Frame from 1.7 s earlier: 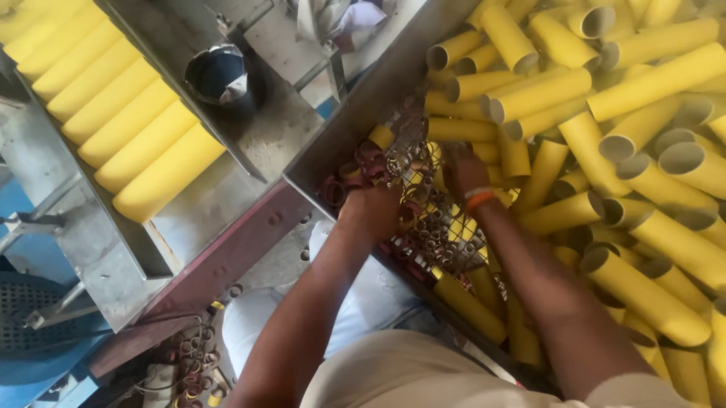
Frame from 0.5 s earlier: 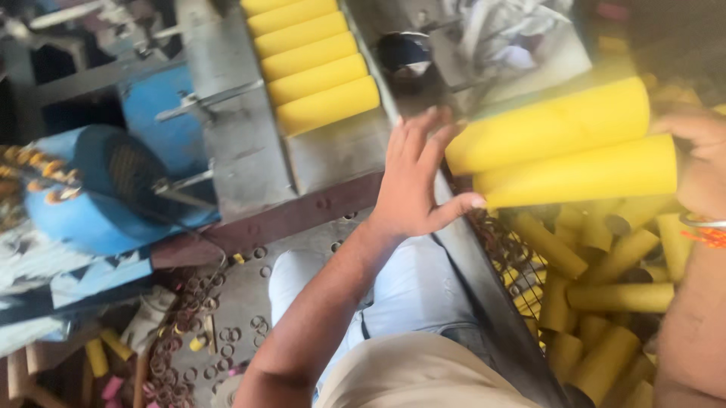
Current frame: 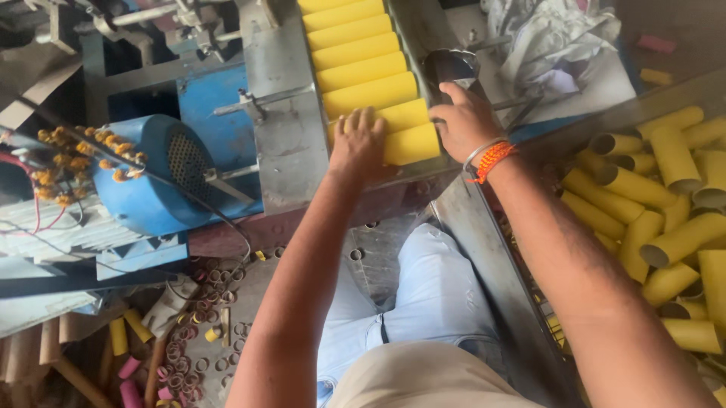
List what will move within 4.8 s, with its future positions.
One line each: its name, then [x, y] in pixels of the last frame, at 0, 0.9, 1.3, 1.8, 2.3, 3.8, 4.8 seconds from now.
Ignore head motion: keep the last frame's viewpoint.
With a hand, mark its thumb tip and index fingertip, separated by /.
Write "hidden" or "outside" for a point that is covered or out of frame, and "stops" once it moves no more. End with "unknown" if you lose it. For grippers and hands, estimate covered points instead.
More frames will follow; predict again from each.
pair of yellow cardboard tubes: [388, 131] [380, 102] stops
pair of yellow cardboard tubes: hidden hidden [555, 272] [609, 286] [463, 145] [373, 96] [373, 96]
left hand: [396, 174]/[382, 119] [531, 241]/[532, 216] [533, 240]/[531, 219] [550, 246]/[551, 208] [474, 195]/[466, 129] [542, 260]/[544, 234] [484, 221]/[477, 141]
right hand: [446, 125]/[435, 112] [538, 259]/[538, 231] [566, 256]/[592, 242] [624, 280]/[655, 268] [497, 139]/[507, 111] [606, 276]/[629, 255] [532, 167]/[529, 153]

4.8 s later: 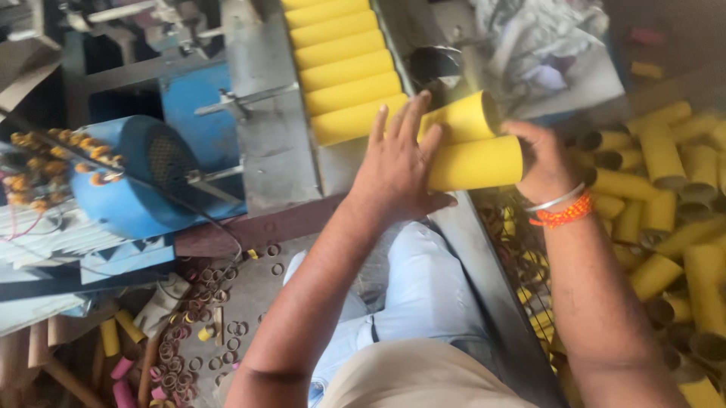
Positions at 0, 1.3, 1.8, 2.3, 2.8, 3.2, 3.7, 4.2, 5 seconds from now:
pair of yellow cardboard tubes: [463, 145] [346, 112] stops
pair of yellow cardboard tubes: [585, 202] [585, 202] [567, 200] [565, 195] [548, 169] [406, 140] [353, 135] [339, 105] [339, 105]
left hand: [451, 204]/[441, 125] [482, 204]/[488, 173] [516, 240]/[517, 218] [515, 247]/[509, 218] [499, 216]/[522, 178] [436, 176]/[425, 137] [374, 160]/[361, 124] [484, 281]/[495, 262] [484, 293]/[491, 282]
right hand: [500, 151]/[497, 137] [519, 259]/[523, 248] [569, 216]/[585, 209] [566, 211]/[571, 208] [621, 163]/[624, 150] [468, 114]/[470, 92] [402, 111]/[403, 103] [357, 293]/[338, 278] [559, 217]/[555, 213]

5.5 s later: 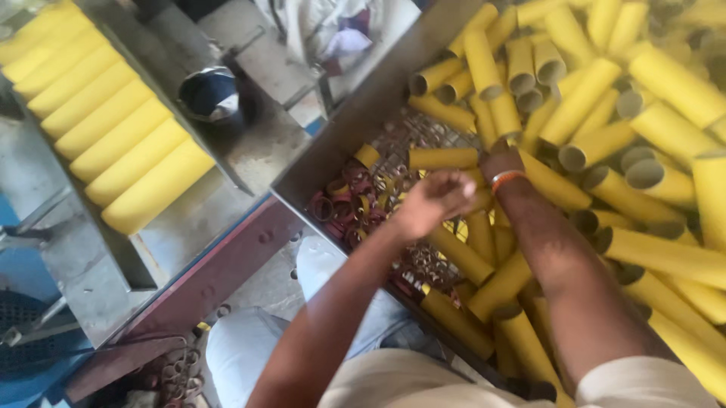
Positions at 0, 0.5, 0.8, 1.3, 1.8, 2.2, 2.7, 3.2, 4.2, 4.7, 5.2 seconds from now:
pair of yellow cardboard tubes: hidden [455, 176] [418, 188] [169, 196] [161, 213] [124, 176] stops
pair of yellow cardboard tubes: hidden hidden hidden hidden hidden hidden hidden [417, 203] [175, 208] [148, 199] [148, 199]
left hand: [466, 197]/[469, 188] [427, 158]/[419, 155] [353, 252]/[325, 203] [221, 218]/[168, 179] [218, 223]/[185, 186] [383, 237]/[373, 214] [383, 236]/[368, 214] [389, 242]/[364, 183] [201, 226]/[164, 198] [390, 235]/[379, 202] [381, 238]/[370, 216]
right hand: [480, 154]/[489, 151] [477, 181]/[474, 179] [453, 146]/[445, 131] [185, 145]/[177, 133] [393, 140]/[392, 127] [431, 247]/[430, 218] [457, 224]/[438, 206] [428, 201]/[427, 160] [279, 148]/[280, 135] [435, 254]/[432, 231] [462, 233]/[461, 209]

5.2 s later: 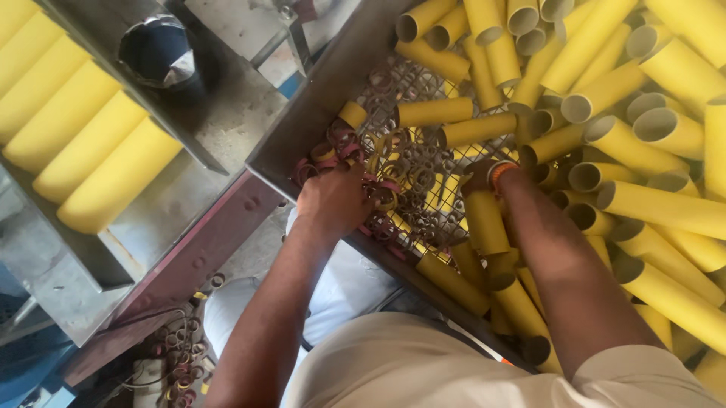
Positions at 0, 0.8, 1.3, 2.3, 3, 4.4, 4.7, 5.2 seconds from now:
pair of yellow cardboard tubes: [485, 215] [210, 191] [149, 194] [102, 185] [102, 185] [102, 185] [102, 185] hidden
pair of yellow cardboard tubes: hidden hidden hidden hidden [453, 213] [194, 186] [178, 220] [118, 195]
left hand: [374, 201]/[361, 178] [299, 219]/[201, 155] [201, 194]/[148, 170] [380, 221]/[372, 195] [383, 209]/[369, 176] [195, 231]/[156, 206] [228, 221]/[203, 194] [374, 228]/[364, 194]
right hand: [461, 191]/[461, 166] [265, 155]/[251, 98] [154, 172]/[145, 135] [455, 258]/[450, 247] [458, 175]/[445, 166] [199, 152]/[189, 139] [389, 150]/[385, 138] [423, 221]/[415, 207]

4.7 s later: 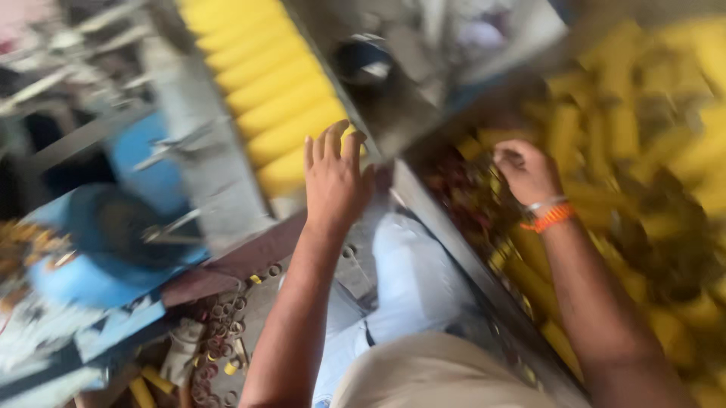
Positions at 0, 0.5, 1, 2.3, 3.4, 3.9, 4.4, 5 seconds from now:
pair of yellow cardboard tubes: [311, 165] [279, 130] [279, 130] [279, 130] hidden hidden hidden hidden
pair of yellow cardboard tubes: hidden hidden hidden [317, 143] [276, 126] stops
left hand: [366, 170]/[360, 141] [476, 218]/[473, 187] [474, 217]/[469, 187] [363, 164]/[328, 133] [462, 242]/[461, 216] [457, 241]/[462, 209] [459, 232]/[462, 187] [477, 206]/[484, 161]
right hand: [496, 162]/[494, 152] [491, 245]/[486, 230] [468, 262]/[469, 259] [363, 97]/[358, 78] outside outside [487, 269]/[484, 238] [516, 209]/[515, 189]

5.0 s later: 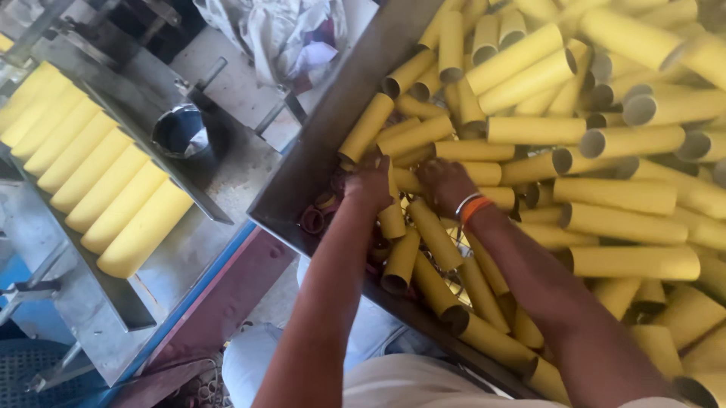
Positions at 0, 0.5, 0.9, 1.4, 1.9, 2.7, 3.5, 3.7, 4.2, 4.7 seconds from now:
yellow cardboard tube: [406, 181] [410, 186] [299, 220] [132, 260] [80, 227] stops
pair of yellow cardboard tubes: hidden hidden [421, 184] [356, 136] [213, 207] [153, 246] [117, 231] stops
pair of yellow cardboard tubes: hidden hidden hidden hidden hidden [383, 213] [381, 212] [365, 202] [120, 283] [138, 274]
left hand: [392, 203]/[383, 157] [394, 182]/[387, 174] [241, 234]/[225, 215] [99, 272]/[73, 271] [121, 307]/[73, 303] [199, 265]/[183, 246] [328, 208]/[319, 189] [343, 228]/[294, 172] [229, 274]/[143, 239] [211, 269]/[153, 241]
right hand: [427, 194]/[420, 174] [441, 216]/[430, 203] [407, 198]/[408, 181] [388, 97]/[378, 67] [204, 180]/[182, 154] [394, 167]/[393, 155] [379, 187]/[363, 174] [383, 165]/[375, 150] [179, 197]/[154, 169] [167, 210]/[157, 203]

